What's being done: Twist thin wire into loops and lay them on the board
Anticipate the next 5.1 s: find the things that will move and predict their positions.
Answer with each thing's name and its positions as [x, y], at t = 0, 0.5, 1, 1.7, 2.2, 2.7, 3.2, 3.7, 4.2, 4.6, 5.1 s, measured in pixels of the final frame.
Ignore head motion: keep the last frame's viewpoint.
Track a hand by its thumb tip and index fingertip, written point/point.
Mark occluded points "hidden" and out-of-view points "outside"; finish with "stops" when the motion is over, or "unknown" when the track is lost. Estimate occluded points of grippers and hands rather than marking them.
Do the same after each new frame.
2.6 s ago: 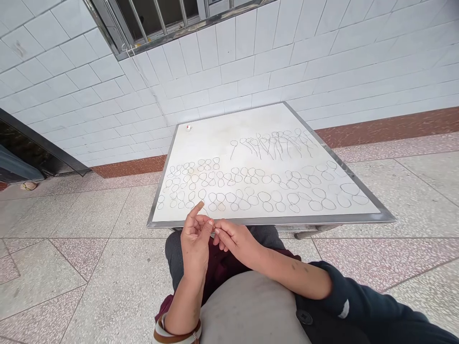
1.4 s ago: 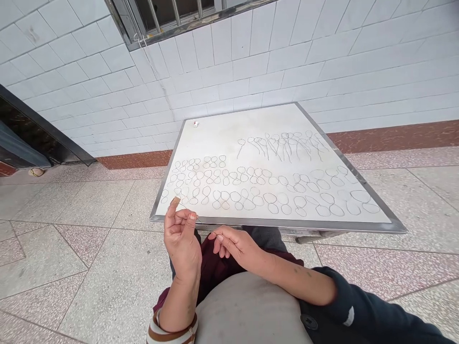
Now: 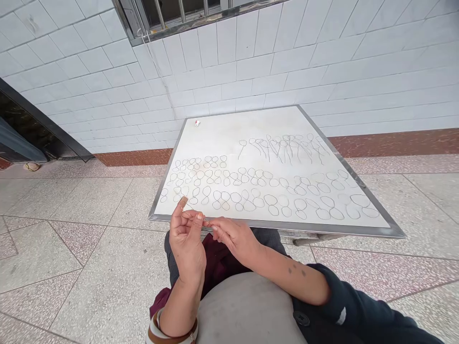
thin wire loop: [206, 222] [205, 222] [200, 223] [199, 225] [197, 228] [202, 237] [203, 232] [202, 231] [204, 225] [211, 228] [212, 226]
left hand: [201, 214]/[185, 199] [200, 215]/[183, 200] [192, 214]/[176, 201] [187, 214]/[170, 201] [183, 217]/[168, 202] [188, 222]/[175, 206] [188, 219]/[186, 207] [186, 218]/[187, 212] [198, 224]/[201, 215] [214, 229]/[217, 225] [208, 225]/[200, 209]
right hand: [215, 227]/[205, 229] [214, 225]/[206, 231] [212, 230]/[204, 232] [215, 234]/[206, 236] [216, 239]/[207, 238] [216, 248]/[211, 249] [215, 244]/[215, 249] [215, 239]/[211, 243] [216, 225]/[211, 216] [213, 227]/[207, 220] [217, 218]/[214, 223]

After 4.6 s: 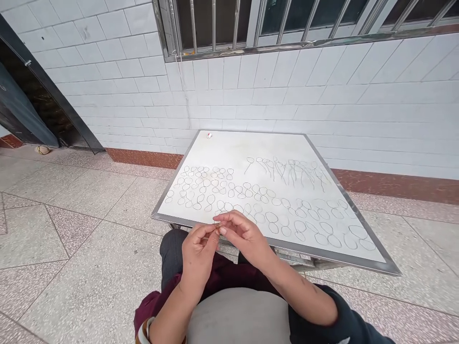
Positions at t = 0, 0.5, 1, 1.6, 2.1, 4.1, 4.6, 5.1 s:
thin wire loop: [218, 229] [219, 227] [219, 226] [221, 229] [222, 232] [248, 158] [247, 159] [246, 163]
left hand: [220, 231]/[223, 228] [215, 226]/[209, 210] [217, 225]/[209, 211] [221, 227]/[213, 213] [221, 229]/[215, 214] unknown
right hand: [221, 228]/[215, 221] [225, 221]/[221, 225] [222, 221]/[219, 222] [222, 223]/[224, 228] [225, 218]/[226, 224] [245, 168]/[247, 167] [245, 168]/[247, 167] [239, 175]/[241, 173]

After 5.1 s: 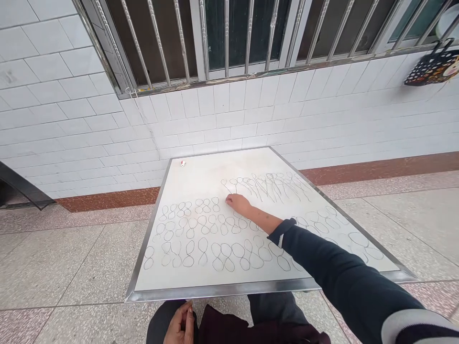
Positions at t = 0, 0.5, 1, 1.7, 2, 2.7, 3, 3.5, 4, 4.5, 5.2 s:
thin wire loop: [216, 204] [218, 204] [224, 245] [227, 318] [224, 322] [228, 327] [229, 325] [230, 324] [227, 324] [227, 325] [222, 320]
left hand: [189, 309]/[190, 303] [187, 310]/[189, 304] [186, 319]/[186, 309] [220, 336]/[207, 304] [219, 334]/[208, 302] [222, 338]/[217, 309] [226, 341]/[215, 307] [216, 331]/[213, 304] [230, 329]/[228, 309] [230, 335]/[217, 303] [221, 331]/[204, 301]
right hand: [226, 205]/[227, 202] [218, 205]/[220, 202] [228, 251]/[228, 251] [233, 332]/[234, 320] [230, 338]/[236, 322] [232, 324]/[235, 325] [232, 318]/[234, 321] [232, 317]/[233, 321] [230, 321]/[229, 324] [230, 322]/[226, 318] [228, 331]/[225, 319]

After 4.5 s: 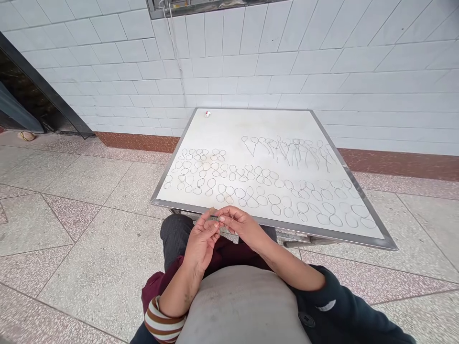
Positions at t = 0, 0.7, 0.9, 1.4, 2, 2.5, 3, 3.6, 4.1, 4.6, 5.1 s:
thin wire loop: [217, 221] [215, 218] [214, 220] [215, 220] [210, 219] [209, 214] [204, 212] [204, 211] stops
left hand: [218, 224]/[214, 210] [213, 220]/[205, 206] [212, 220]/[205, 207] [215, 221]/[207, 206] [199, 211]/[186, 199] [206, 206]/[195, 191] [201, 201]/[186, 187] [201, 202]/[184, 189] stops
right hand: [220, 216]/[218, 217] [218, 223]/[217, 219] [218, 224]/[215, 221] [221, 224]/[215, 222] [220, 221]/[223, 223] [214, 224]/[208, 221] [216, 227]/[203, 218] [208, 220]/[209, 215] [207, 215]/[207, 223] [209, 217]/[204, 220] [207, 220]/[199, 216]

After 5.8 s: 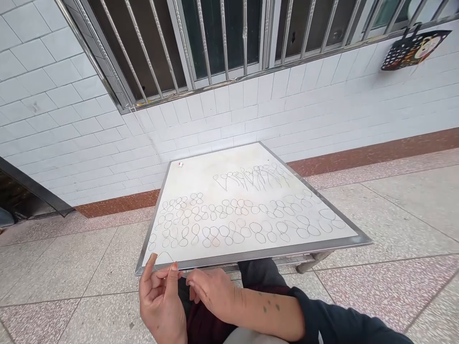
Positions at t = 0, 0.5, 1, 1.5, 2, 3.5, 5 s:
thin wire loop: [181, 272] [181, 279] [178, 288] [175, 287] [176, 283] [200, 283] [202, 288]
left hand: [175, 263]/[152, 255] [168, 264]/[144, 256] [160, 271]/[137, 261] [165, 272]/[145, 260] [163, 271]/[143, 260] [201, 278]/[189, 255] [205, 278]/[197, 255]
right hand: [193, 282]/[187, 290] [197, 288]/[192, 295] [204, 291]/[204, 301] [196, 310]/[198, 313] [201, 305]/[204, 307] [201, 265]/[203, 269] [202, 270]/[205, 269]

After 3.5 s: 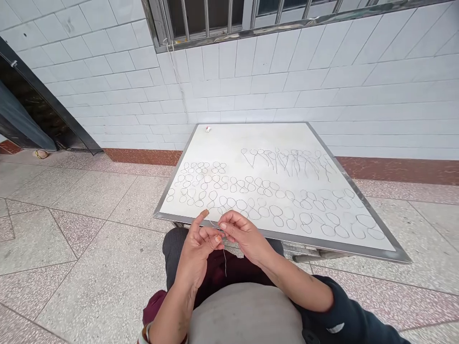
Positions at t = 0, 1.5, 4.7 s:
thin wire loop: [221, 237] [223, 242] [236, 151]
right hand: [221, 223]/[222, 227] [223, 227]/[224, 227] [237, 172]/[235, 174]

